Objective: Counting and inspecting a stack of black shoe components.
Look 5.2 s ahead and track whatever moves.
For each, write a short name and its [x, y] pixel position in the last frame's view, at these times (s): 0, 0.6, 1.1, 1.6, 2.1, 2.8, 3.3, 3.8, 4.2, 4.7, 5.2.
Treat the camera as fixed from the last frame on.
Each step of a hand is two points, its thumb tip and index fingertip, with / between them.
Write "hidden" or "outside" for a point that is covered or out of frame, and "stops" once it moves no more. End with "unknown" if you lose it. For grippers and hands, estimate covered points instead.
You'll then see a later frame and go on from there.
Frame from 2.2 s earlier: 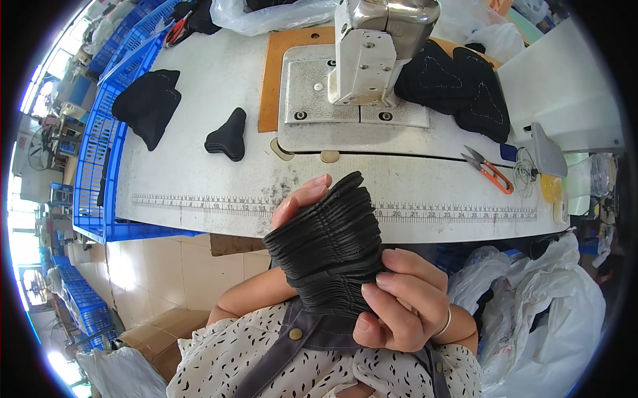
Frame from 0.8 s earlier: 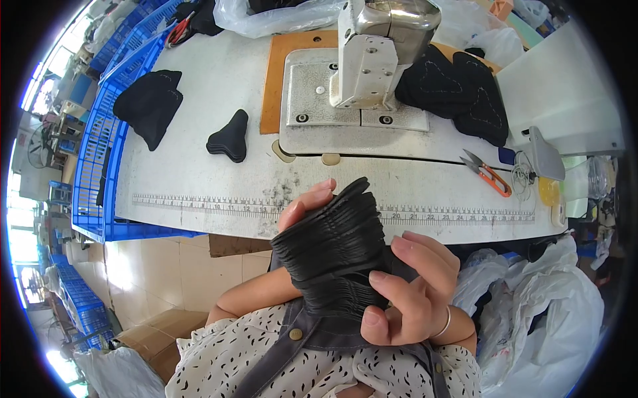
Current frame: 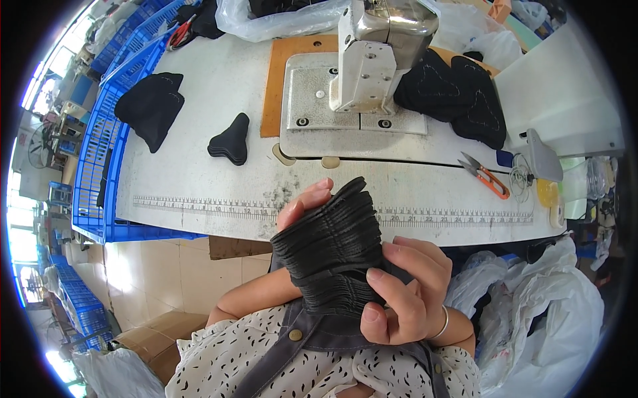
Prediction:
thick stack of black shoe pieces: [332, 251] [341, 259] [343, 263] stops
left hand: [358, 239]/[295, 201] [360, 242]/[317, 200] [369, 248]/[312, 210] [369, 254]/[315, 218] [369, 250]/[315, 214] [367, 246]/[318, 209] stops
right hand: [370, 306]/[373, 272] [366, 307]/[384, 269] [368, 312]/[385, 276] [372, 315]/[383, 278] [376, 314]/[379, 278] [373, 314]/[381, 274] [377, 307]/[383, 272] stops

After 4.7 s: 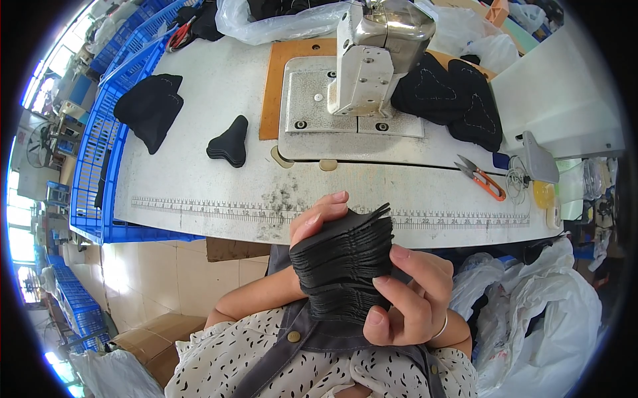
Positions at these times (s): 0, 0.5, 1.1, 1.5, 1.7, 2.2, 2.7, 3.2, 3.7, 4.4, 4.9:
thick stack of black shoe pieces: [344, 265] [344, 264] [353, 268] [345, 220] [387, 217] [395, 178] [397, 208] [402, 204] [403, 209] [370, 175] [371, 172]

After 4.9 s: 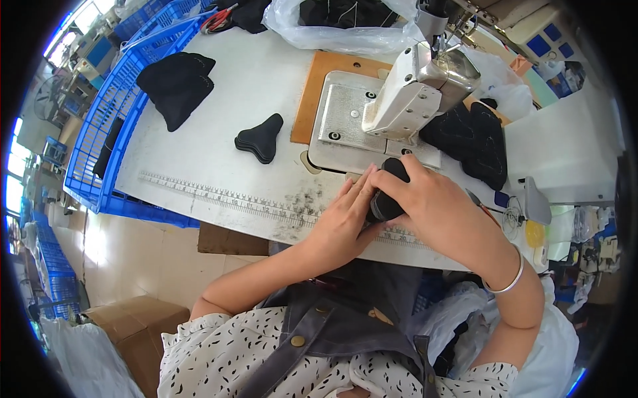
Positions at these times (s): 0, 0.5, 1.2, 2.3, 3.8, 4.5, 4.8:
thick stack of black shoe pieces: [389, 191] [400, 197] [399, 201] [398, 193] stops
second stack of black shoe pieces: hidden hidden hidden hidden hidden [355, 144] [378, 229]
left hand: [382, 224]/[380, 178] [386, 223]/[391, 163] [378, 221]/[390, 154] [349, 35]/[339, 28] [355, 49]/[343, 34] [349, 163]/[336, 126] [365, 260]/[369, 221]
right hand: [402, 213]/[385, 177] [449, 204]/[429, 164] [429, 233]/[435, 161] [474, 231]/[480, 190] [479, 257]/[485, 222] [457, 261]/[464, 228] [398, 253]/[406, 202]

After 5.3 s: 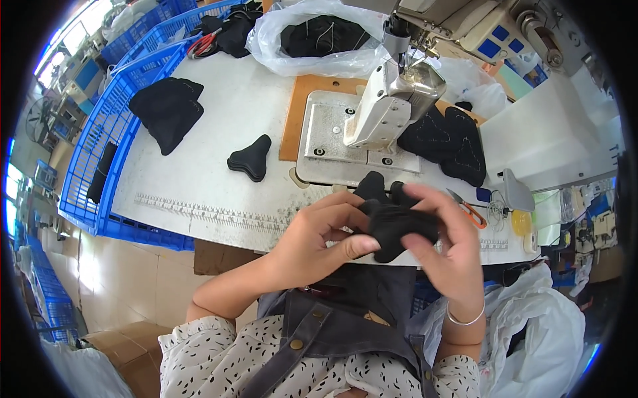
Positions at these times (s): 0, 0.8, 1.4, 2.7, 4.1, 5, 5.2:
second stack of black shoe pieces: [397, 229] [453, 257] [392, 250] [347, 286] [328, 258] [279, 216] [281, 216]
small stack of black T-shaped pieces: [250, 159] [250, 159] [250, 159] [250, 159] [296, 216] hidden hidden
left hand: [370, 242]/[369, 226] [364, 248]/[368, 245] [368, 296]/[390, 193] [333, 343]/[378, 284] [300, 221]/[287, 196] [298, 258]/[276, 179] [301, 270]/[272, 175]
right hand: [409, 240]/[415, 194] [464, 266]/[447, 239] [421, 254]/[395, 221] [359, 294]/[352, 245] [334, 271]/[331, 233] [283, 239]/[294, 186] [281, 237]/[297, 181]

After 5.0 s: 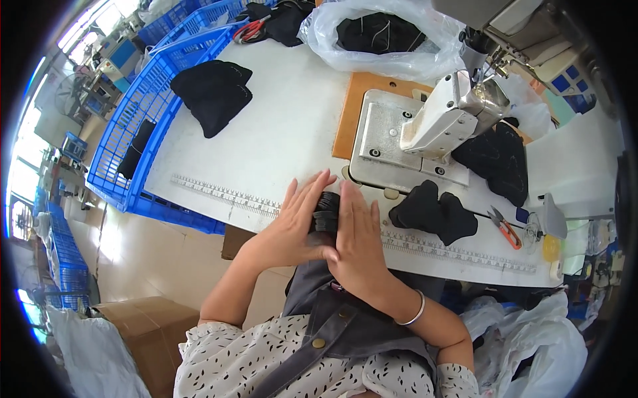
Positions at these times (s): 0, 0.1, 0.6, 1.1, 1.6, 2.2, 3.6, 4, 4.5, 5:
second stack of black shoe pieces: [327, 215] [329, 215] [328, 215] [319, 221] [350, 245] [367, 254] [373, 260] [377, 262] [378, 261] [384, 258]
left hand: [340, 260]/[327, 177] [343, 272]/[325, 173] [354, 228]/[336, 181] [337, 220]/[322, 192] [371, 231]/[379, 218] [384, 228]/[385, 234] [397, 243]/[390, 242] [401, 244]/[393, 243] [404, 243]/[396, 243] [399, 246]/[398, 236]
right hand: [327, 239]/[347, 187] [325, 237]/[350, 182] [334, 241]/[341, 195] [325, 239]/[336, 196] [352, 263]/[377, 225] [379, 297]/[399, 250] [397, 285]/[412, 264] [397, 289]/[413, 264] [380, 309]/[413, 261] [390, 298]/[421, 255]

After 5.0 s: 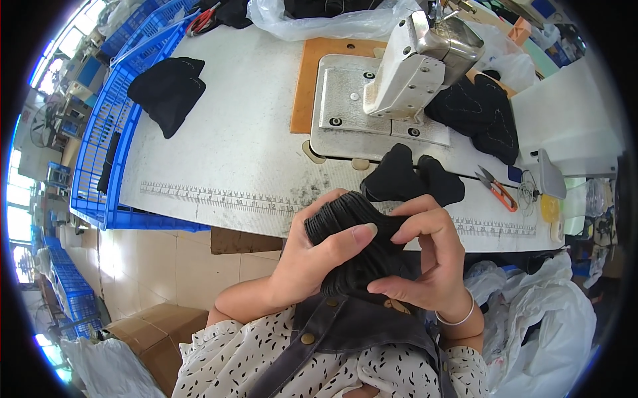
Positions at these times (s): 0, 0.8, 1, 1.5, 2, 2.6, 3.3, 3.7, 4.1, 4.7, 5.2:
second stack of black shoe pieces: [353, 242] [359, 230] [361, 226] [365, 226] [364, 226] [364, 225] [364, 224] [367, 223] [371, 221] stops
left hand: [367, 227]/[368, 214] [371, 213]/[377, 200] [375, 210]/[379, 198] [380, 222]/[383, 201] [379, 220]/[381, 201] [373, 216]/[382, 199] [372, 212]/[382, 198] [377, 208]/[385, 196] [381, 210]/[386, 193] [380, 227]/[383, 195] [380, 223]/[382, 196]
right hand: [367, 286]/[396, 235] [384, 254]/[385, 239] [353, 289]/[389, 239] [360, 291]/[396, 240] [365, 288]/[395, 239] [371, 277]/[393, 242] [375, 269]/[395, 241] [395, 245]/[402, 225] [362, 279]/[391, 236] [370, 295]/[394, 236] [380, 271]/[396, 240]

